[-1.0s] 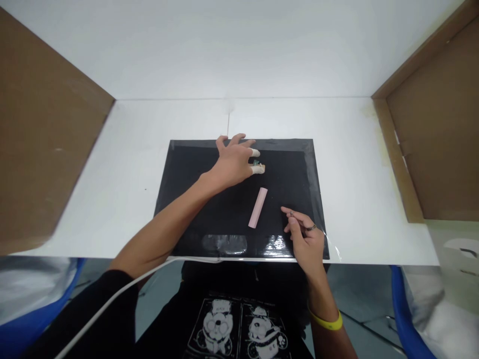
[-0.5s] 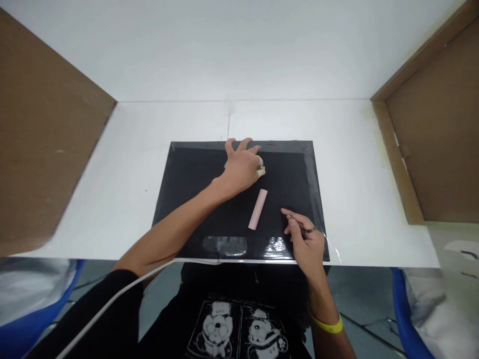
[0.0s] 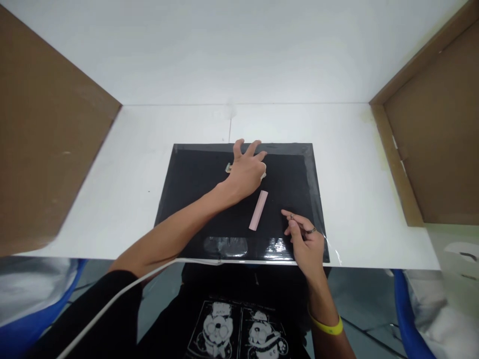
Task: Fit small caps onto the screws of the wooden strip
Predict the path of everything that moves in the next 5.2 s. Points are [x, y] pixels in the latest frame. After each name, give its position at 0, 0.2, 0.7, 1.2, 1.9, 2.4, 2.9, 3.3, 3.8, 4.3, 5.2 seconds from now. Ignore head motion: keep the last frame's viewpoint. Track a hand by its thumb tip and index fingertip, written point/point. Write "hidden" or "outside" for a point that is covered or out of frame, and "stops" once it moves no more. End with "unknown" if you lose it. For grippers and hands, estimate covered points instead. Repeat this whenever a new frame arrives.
small grey-green cap: hidden hidden hidden hidden hidden hidden hidden [249, 164] [235, 192] [240, 192] [239, 192]
left hand: [259, 171]/[265, 180] [257, 171]/[264, 179] [240, 195]/[240, 199] [239, 196]/[241, 189] [266, 166]/[264, 161] [259, 170]/[262, 160] [261, 167]/[265, 162] [252, 154]/[252, 158] [234, 189]/[223, 193] [239, 189]/[234, 192] [236, 188]/[238, 188]

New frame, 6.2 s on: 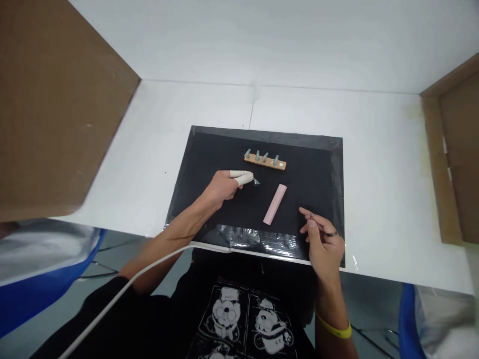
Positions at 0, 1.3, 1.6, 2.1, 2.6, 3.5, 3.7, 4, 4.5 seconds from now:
left hand: [252, 178]/[252, 177] [263, 180]/[257, 181] [256, 181]/[257, 183] [261, 181]/[259, 184] [257, 179]/[259, 185] [261, 179]/[258, 180] [258, 176]/[259, 174] [246, 178]/[259, 179] [251, 174]/[264, 177]

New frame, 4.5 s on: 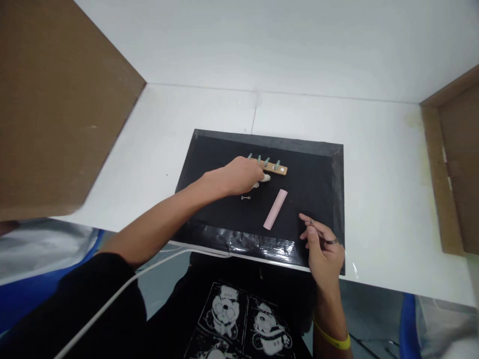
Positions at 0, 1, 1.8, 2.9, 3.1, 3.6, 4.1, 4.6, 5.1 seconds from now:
small grey-green cap: hidden hidden hidden [218, 189] [218, 189] [218, 189] [219, 191] [218, 190] [237, 190]
left hand: [252, 179]/[264, 181] [217, 191]/[227, 192] [245, 197]/[244, 200] [242, 193]/[245, 191] [241, 197]/[242, 193] [217, 192]/[215, 186] [217, 189]/[217, 192] [216, 187]/[217, 192] [233, 188]/[235, 189]

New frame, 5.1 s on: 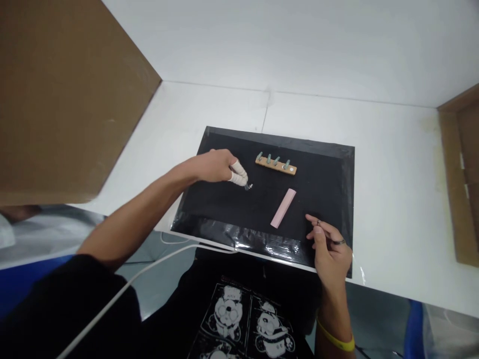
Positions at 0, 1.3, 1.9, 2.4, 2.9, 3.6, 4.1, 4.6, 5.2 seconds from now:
left hand: [243, 185]/[245, 186] [251, 181]/[252, 183] [249, 181]/[253, 180] [230, 165]/[251, 156] [198, 201]/[242, 189] [214, 199]/[230, 180] [226, 190]/[229, 193] [240, 197]/[243, 179] [250, 192]/[253, 184]

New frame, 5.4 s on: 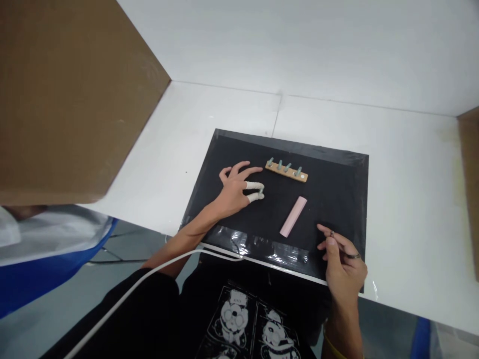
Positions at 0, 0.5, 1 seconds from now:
small silver screw: [261, 196] [263, 197] [273, 218]
small grey-green cap: [262, 192] [263, 193] [273, 214]
thin dark metal pin: [331, 234] [324, 235] [286, 232]
left hand: [261, 194]/[262, 191] [262, 194]/[262, 193] [275, 213]/[274, 215]
right hand: [327, 239]/[325, 233] [322, 240]/[321, 234] [309, 225]/[297, 223]

